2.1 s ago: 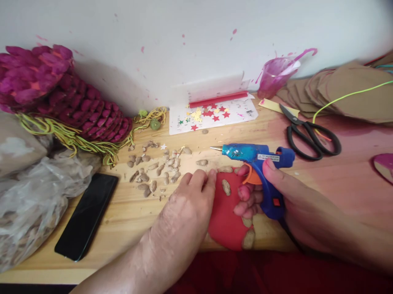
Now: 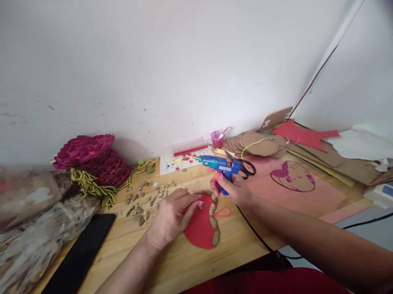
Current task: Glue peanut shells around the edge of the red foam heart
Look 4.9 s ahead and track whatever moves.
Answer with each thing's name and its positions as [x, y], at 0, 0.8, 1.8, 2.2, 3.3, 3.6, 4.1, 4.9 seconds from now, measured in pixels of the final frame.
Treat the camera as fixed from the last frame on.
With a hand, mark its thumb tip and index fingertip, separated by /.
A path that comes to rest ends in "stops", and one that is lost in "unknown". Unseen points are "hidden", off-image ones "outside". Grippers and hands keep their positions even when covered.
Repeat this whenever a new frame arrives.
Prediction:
blue hot glue gun: [222, 168] [193, 184] [198, 180] stops
stack of cardboard and foam sheets: [335, 151] [335, 151] [335, 151] [364, 140] [364, 134] [365, 138] [360, 145] [354, 150]
left hand: [198, 201]/[204, 198] [208, 214]/[207, 198] stops
right hand: [218, 173]/[216, 182] [191, 200]/[196, 206] unknown

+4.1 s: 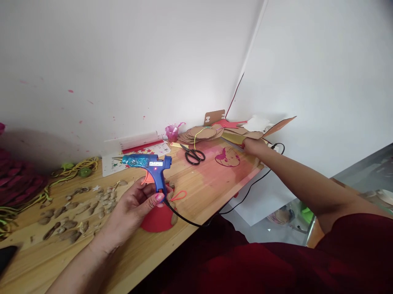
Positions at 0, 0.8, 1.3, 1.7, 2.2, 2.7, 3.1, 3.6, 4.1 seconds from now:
blue hot glue gun: [154, 167] [154, 168] [156, 168] [151, 168] [150, 165] [136, 162] [134, 162] [135, 163] [138, 163]
long translucent glue stick: hidden hidden hidden [240, 159] [200, 128] [193, 129] [199, 138] [199, 141] [198, 141]
stack of cardboard and foam sheets: [253, 130] [249, 131] [221, 130] stops
left hand: [164, 193]/[163, 182] [164, 194]/[163, 182] [167, 198]/[164, 184] [166, 194]/[154, 181] [162, 190]/[152, 176] [152, 181]/[145, 173] [152, 179]/[143, 173] [153, 181]/[141, 176] [155, 181]/[143, 176]
right hand: [240, 149]/[241, 146] [235, 152]/[236, 149] [236, 154]/[239, 153] [257, 165]/[265, 160] [191, 175]/[194, 177] [171, 130]/[174, 141] [172, 141]/[175, 146] [171, 144]/[175, 149] [172, 145]/[175, 149]

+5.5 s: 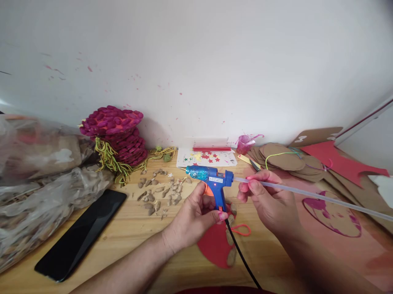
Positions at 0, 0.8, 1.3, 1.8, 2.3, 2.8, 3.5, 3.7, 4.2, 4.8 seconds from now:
blue hot glue gun: [214, 181] [215, 182] [220, 182] [233, 175] [239, 168] [242, 167] [238, 171] stops
long translucent glue stick: [310, 194] [279, 194] [277, 204] [270, 191] [273, 179] [293, 190] [287, 194] [287, 192] [284, 190] [281, 189]
red foam heart with tassel: [217, 242] [217, 242] [217, 242] [217, 242] [217, 242] [217, 242] [213, 230] [213, 224] [213, 221] [213, 220]
left hand: [234, 215]/[220, 199] [234, 220]/[215, 198] [235, 225]/[217, 193] [221, 201]/[217, 188] [160, 150]/[164, 148] [190, 196]/[192, 196] [187, 210]/[191, 213] [190, 203]/[194, 205] [190, 196]/[192, 196] [190, 202]/[192, 198]
right hand: [251, 180]/[251, 181] [246, 183]/[248, 180] [229, 190]/[224, 188] [225, 189]/[223, 192] [232, 179]/[232, 185] [233, 176]/[235, 180] [229, 178]/[233, 185] stops

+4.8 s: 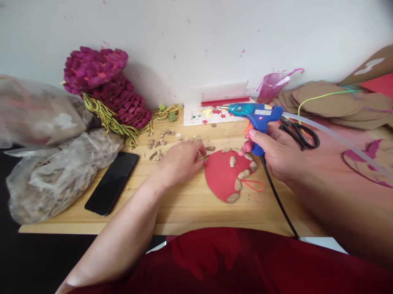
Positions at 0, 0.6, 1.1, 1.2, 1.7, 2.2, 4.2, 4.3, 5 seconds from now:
long translucent glue stick: [332, 133] [333, 132] [338, 131] [337, 130] [336, 127] [342, 128] [290, 123] [295, 124] [298, 125]
red foam heart with tassel: [227, 175] [226, 174] [227, 175] [226, 174] [224, 177] [217, 179] stops
left hand: [202, 159]/[204, 156] [202, 148]/[206, 147] [207, 147]/[209, 147] [205, 148]/[207, 148] [208, 161]/[207, 151] [209, 148]/[219, 148] [168, 124]/[168, 136] [172, 133]/[177, 138] [176, 143]/[181, 144]

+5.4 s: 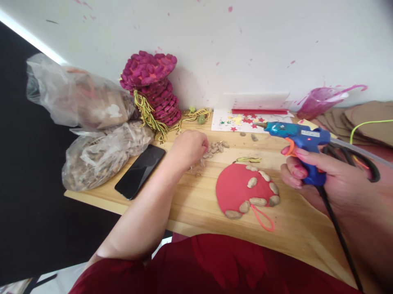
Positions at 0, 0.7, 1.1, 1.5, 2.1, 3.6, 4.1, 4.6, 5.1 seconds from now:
blue hot glue gun: [304, 140] [306, 140] [307, 140] [306, 140] [306, 140] [297, 143] [303, 144] [321, 138] [320, 139]
long translucent glue stick: [364, 152] [374, 156] [374, 156] [377, 156] outside outside outside outside outside
peanut shell: hidden [222, 159] [221, 161] [225, 160] [222, 159] [273, 168] [272, 164] [241, 151] [223, 146]
left hand: [203, 147]/[206, 148] [219, 153]/[217, 153] [215, 152]/[219, 151] [218, 158]/[221, 160] [214, 156]/[220, 159] [263, 170]/[271, 166] [262, 166]/[269, 160] [242, 155]/[240, 149] [219, 147]/[219, 152]
right hand: [290, 151]/[299, 160] [292, 151]/[298, 158] [291, 150]/[296, 157] [291, 151]/[296, 156] [291, 150]/[293, 154] [270, 167]/[279, 156] [274, 168]/[286, 162] [286, 152]/[297, 152] [282, 151]/[294, 145]

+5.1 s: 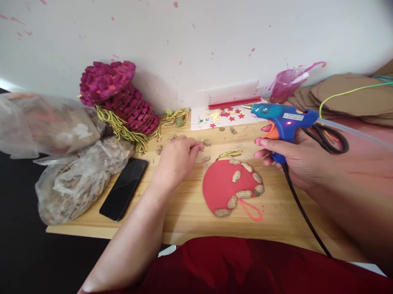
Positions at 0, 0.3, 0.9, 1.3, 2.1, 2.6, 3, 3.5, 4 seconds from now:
blue hot glue gun: [287, 123] [283, 122] [277, 127] [276, 127] [273, 129] [277, 128] stops
long translucent glue stick: [357, 133] [347, 132] [345, 137] [342, 138] [339, 138] [341, 136] [344, 137] [343, 136] [340, 134]
peanut shell: [202, 146] [206, 158] [222, 163] stops
left hand: [198, 147]/[200, 152] [201, 157]/[204, 158] [217, 164]/[218, 164] [211, 154]/[211, 158] [213, 158]/[219, 159] [210, 153]/[220, 149] [213, 158]/[220, 158] [215, 152]/[208, 161] [215, 151]/[210, 158]
right hand: [256, 141]/[267, 132] [257, 141]/[263, 131] [253, 145]/[258, 135] [253, 145]/[258, 138] [251, 148]/[259, 139] [252, 147]/[258, 139] [252, 147]/[256, 137] [252, 147]/[256, 138] [252, 147]/[258, 141]

